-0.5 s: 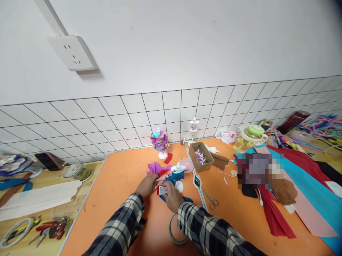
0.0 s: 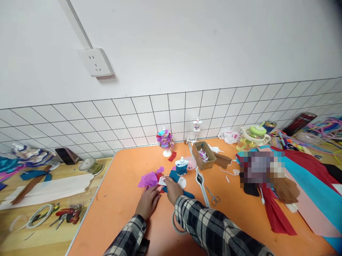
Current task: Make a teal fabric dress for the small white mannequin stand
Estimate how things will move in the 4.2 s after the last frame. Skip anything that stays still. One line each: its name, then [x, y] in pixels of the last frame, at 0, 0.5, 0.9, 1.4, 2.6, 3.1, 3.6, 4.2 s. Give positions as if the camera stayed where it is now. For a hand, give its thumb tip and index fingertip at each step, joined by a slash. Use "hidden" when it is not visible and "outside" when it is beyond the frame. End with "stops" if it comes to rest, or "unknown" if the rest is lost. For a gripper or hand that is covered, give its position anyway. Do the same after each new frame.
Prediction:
white tape roll: [180, 220] [182, 218] [185, 223] [186, 223] [174, 223] [175, 224] [168, 228] [167, 228]
left hand: [159, 195]/[160, 191] [177, 246]/[183, 235] [183, 236]/[184, 241] [184, 249]/[191, 242] [183, 244]/[185, 242] [183, 245]/[185, 244] [175, 244]/[176, 246] [175, 244]/[176, 246]
right hand: [169, 189]/[162, 181] [199, 244]/[192, 240] [197, 237]/[188, 211] [200, 220]/[192, 208] [188, 232]/[186, 225] [189, 229]/[188, 223] unknown

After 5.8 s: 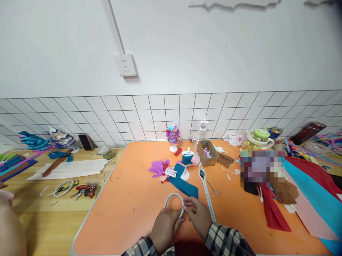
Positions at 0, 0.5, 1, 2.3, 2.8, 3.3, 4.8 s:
white tape roll: [174, 206] [176, 210] [176, 207] [171, 208] [140, 191] [148, 190] [148, 190]
strip of white tape: hidden hidden hidden [188, 207] [210, 183] [192, 190] [187, 193]
left hand: [183, 219]/[183, 219] [184, 224]/[184, 225] [183, 221]/[183, 221] [172, 209]/[169, 219] [147, 192]/[145, 199] [172, 193]/[177, 200] [182, 189]/[185, 191]
right hand: [185, 207]/[183, 202] [185, 212]/[186, 212] [185, 212]/[186, 208] [204, 206]/[203, 210] [218, 190]/[219, 194] [202, 196]/[200, 202] [189, 192]/[190, 195]

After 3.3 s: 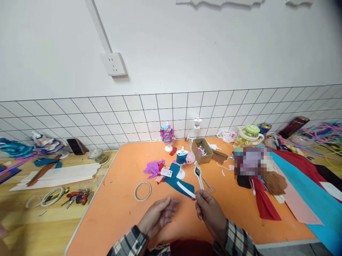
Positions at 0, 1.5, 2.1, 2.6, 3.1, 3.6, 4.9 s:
strip of white tape: [186, 190] [181, 193] [177, 211] [179, 199] [180, 202] [177, 196] [179, 199]
left hand: [167, 194]/[173, 201] [176, 190]/[179, 191] [179, 193]/[179, 200] [177, 190]/[178, 196] [178, 195]/[181, 204] [177, 188]/[178, 194] [175, 192]/[178, 194]
right hand: [196, 195]/[196, 201] [183, 192]/[184, 195] [182, 196]/[182, 198] [183, 191]/[183, 178] [183, 197]/[182, 200] [181, 193]/[181, 183] [180, 195]/[180, 195]

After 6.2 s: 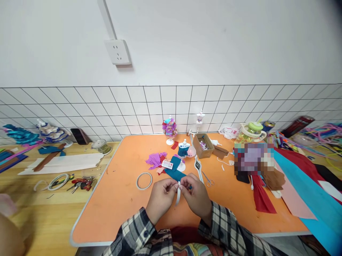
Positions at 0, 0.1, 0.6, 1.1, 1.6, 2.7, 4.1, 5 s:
strip of white tape: [178, 193] [180, 196] [181, 191] [181, 185] [180, 189] stops
left hand: [179, 185]/[180, 190] [180, 185]/[181, 189] [181, 182]/[181, 188] [181, 181]/[183, 182] [182, 184]/[182, 178] [180, 185]/[180, 189] [180, 184]/[181, 186] [182, 186]/[180, 184]
right hand: [182, 186]/[181, 188] [182, 187]/[180, 189] [182, 184]/[181, 186] [185, 182]/[183, 183] [183, 182]/[184, 179] [182, 184]/[182, 186] [182, 189]/[180, 190] [183, 187]/[180, 189]

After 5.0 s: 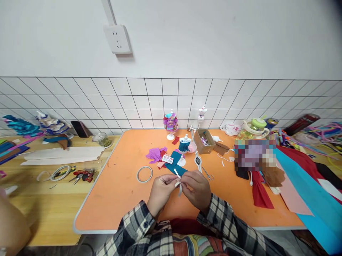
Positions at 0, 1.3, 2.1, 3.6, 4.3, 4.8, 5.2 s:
left hand: [182, 180]/[180, 179] [179, 179]/[179, 174] [171, 180]/[175, 178] [181, 182]/[179, 182] stops
right hand: [183, 182]/[180, 183] [182, 180]/[181, 180] [181, 187]/[182, 186] [181, 182]/[184, 176] [182, 184]/[181, 173] [181, 182]/[180, 182] [182, 184]/[179, 186]

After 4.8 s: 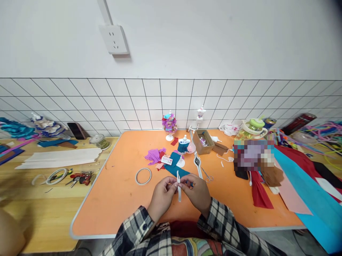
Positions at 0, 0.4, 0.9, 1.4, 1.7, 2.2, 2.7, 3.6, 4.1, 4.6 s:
strip of white tape: [179, 186] [180, 190] [179, 183] [178, 190] [178, 186] [179, 185] [176, 181] [190, 181] [186, 180] [184, 174]
left hand: [179, 183]/[179, 185] [180, 183]/[180, 186] [180, 184]/[178, 182] [180, 186]/[177, 184] [179, 184]/[177, 181] [181, 185]/[178, 182] [178, 181]/[175, 178] [193, 182]/[188, 177] [189, 180]/[184, 175] [186, 173]/[182, 168]
right hand: [180, 184]/[180, 184] [181, 186]/[178, 188] [180, 184]/[180, 185] [181, 187]/[179, 189] [181, 186]/[180, 184] [182, 186]/[181, 186] [180, 184]/[182, 176] [193, 183]/[192, 175] [189, 182]/[187, 184] [186, 177]/[185, 172]

